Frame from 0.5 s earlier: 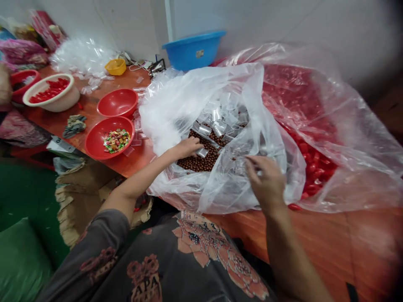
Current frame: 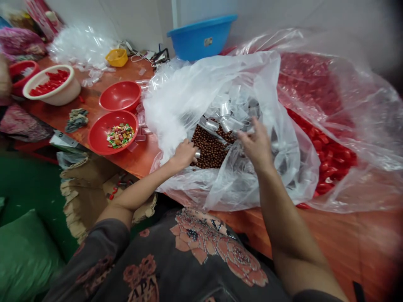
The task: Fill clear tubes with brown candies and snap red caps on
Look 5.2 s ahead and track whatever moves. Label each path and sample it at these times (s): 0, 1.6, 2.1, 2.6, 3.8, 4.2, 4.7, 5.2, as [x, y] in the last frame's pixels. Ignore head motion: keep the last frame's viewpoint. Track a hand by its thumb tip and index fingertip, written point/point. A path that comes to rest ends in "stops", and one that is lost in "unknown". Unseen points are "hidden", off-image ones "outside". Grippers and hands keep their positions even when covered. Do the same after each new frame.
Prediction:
clear plastic tube: [197, 154] [210, 153] [213, 155] [216, 159] [218, 172] [212, 177] stops
red plastic cap: hidden hidden hidden hidden [225, 165] [216, 165] [213, 167] [216, 168]
left hand: [194, 159]/[194, 152] [212, 160]/[214, 151] [205, 152]/[214, 153] [214, 162]/[216, 159] [224, 173]/[224, 166] [208, 158]/[214, 161] [207, 154]/[215, 168] [214, 156]/[217, 169]

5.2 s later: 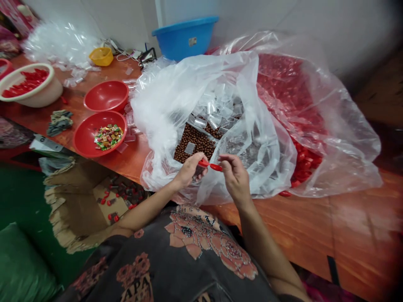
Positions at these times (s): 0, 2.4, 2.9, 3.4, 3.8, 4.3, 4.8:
clear plastic tube: [200, 170] hidden [141, 157] stops
red plastic cap: [205, 164] [146, 152] stops
clear plastic tube: hidden [184, 152] [193, 151] [197, 149] [199, 151] [208, 161] [209, 161]
red plastic cap: hidden hidden hidden [308, 165] [354, 159] [220, 156] [228, 150]
left hand: [202, 152]/[206, 164] [184, 154]/[187, 152] [198, 155]/[196, 152] [200, 151]/[198, 148] [199, 156]/[200, 148] [210, 168]/[213, 157] [211, 167]/[214, 155]
right hand: [220, 163]/[217, 157] [293, 168]/[293, 165] [289, 171]/[287, 167] [297, 170]/[306, 166] [333, 164]/[353, 154] [226, 154]/[230, 152] [229, 158]/[227, 148]

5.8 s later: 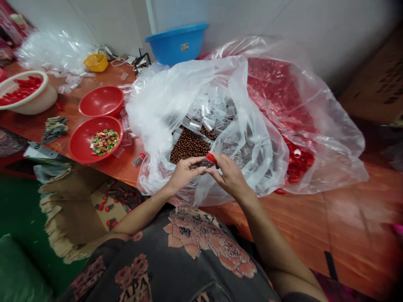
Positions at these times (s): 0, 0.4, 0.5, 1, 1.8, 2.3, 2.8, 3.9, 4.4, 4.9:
clear plastic tube: [207, 164] [203, 172] [204, 174] [197, 170] [201, 173] [194, 176] hidden [135, 162] stops
red plastic cap: [211, 158] [207, 163] [206, 164] [199, 161] [204, 162] hidden hidden [140, 157] stops
clear plastic tube: hidden hidden hidden hidden hidden hidden hidden [177, 146] [188, 144] [183, 159]
clear plastic tube: hidden hidden hidden hidden hidden hidden hidden [195, 128] [202, 137] [176, 144]
left hand: [207, 169]/[208, 157] [201, 155]/[212, 161] [201, 154]/[212, 162] [195, 152]/[209, 156] [200, 148]/[207, 170] [192, 158]/[197, 160] [140, 152]/[138, 152] [180, 151]/[181, 140] [193, 149]/[190, 138] [183, 162]/[186, 153]
right hand: [205, 172]/[208, 153] [200, 178]/[206, 158] [199, 180]/[203, 159] [209, 173]/[211, 160] [198, 180]/[201, 159] [189, 186]/[192, 161] [273, 153]/[290, 141] [199, 127]/[198, 125] [203, 132]/[204, 128] [298, 147]/[304, 136]

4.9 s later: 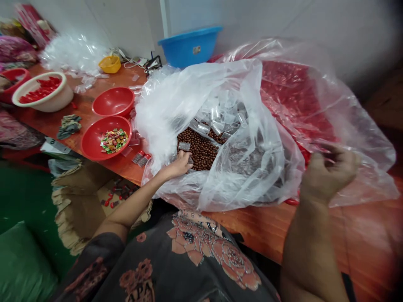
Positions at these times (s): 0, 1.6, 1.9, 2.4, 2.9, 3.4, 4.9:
clear plastic tube: [190, 161] [201, 149] [202, 150] [215, 163] [215, 166] [213, 164] [212, 174]
red plastic cap: hidden hidden [338, 182] [239, 156] [224, 160] [236, 157] [217, 166]
left hand: [190, 164]/[192, 156] [201, 156]/[199, 147] [202, 156]/[202, 145] [217, 167]/[219, 157] [217, 172]/[221, 160] [212, 166]/[217, 157] [212, 162]/[219, 162]

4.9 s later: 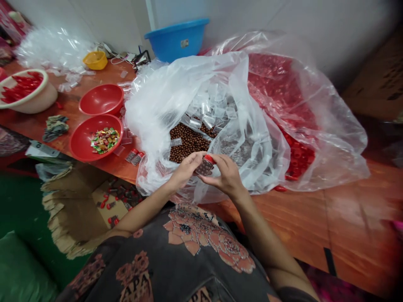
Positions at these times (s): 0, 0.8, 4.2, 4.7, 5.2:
clear plastic tube: [176, 142] [176, 142] [179, 147] [190, 144] [191, 145]
left hand: [204, 155]/[210, 155] [195, 146]/[211, 164] [181, 150]/[182, 148] [196, 148]/[195, 143] [193, 149]/[192, 141]

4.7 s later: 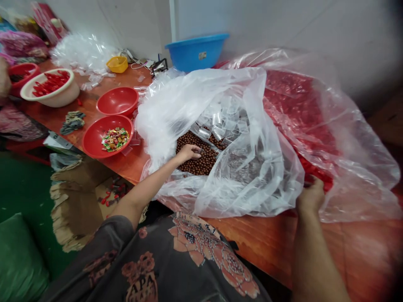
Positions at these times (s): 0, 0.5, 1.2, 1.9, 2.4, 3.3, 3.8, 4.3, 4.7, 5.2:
clear plastic tube: [196, 153] [198, 154] [204, 158] [198, 160] [198, 161] [207, 158] [209, 158] [210, 165] [212, 169] [212, 174]
red plastic cap: hidden hidden [280, 164] [343, 191] [244, 163] [233, 165] [228, 162] [214, 161] [217, 162] [216, 166]
left hand: [203, 158]/[202, 153] [200, 158]/[200, 151] [204, 165]/[208, 154] [197, 163]/[200, 158] [198, 163]/[201, 160] [208, 160]/[210, 156] [207, 162]/[207, 154] [209, 170]/[212, 159] [212, 173]/[210, 164] [213, 176]/[210, 167]

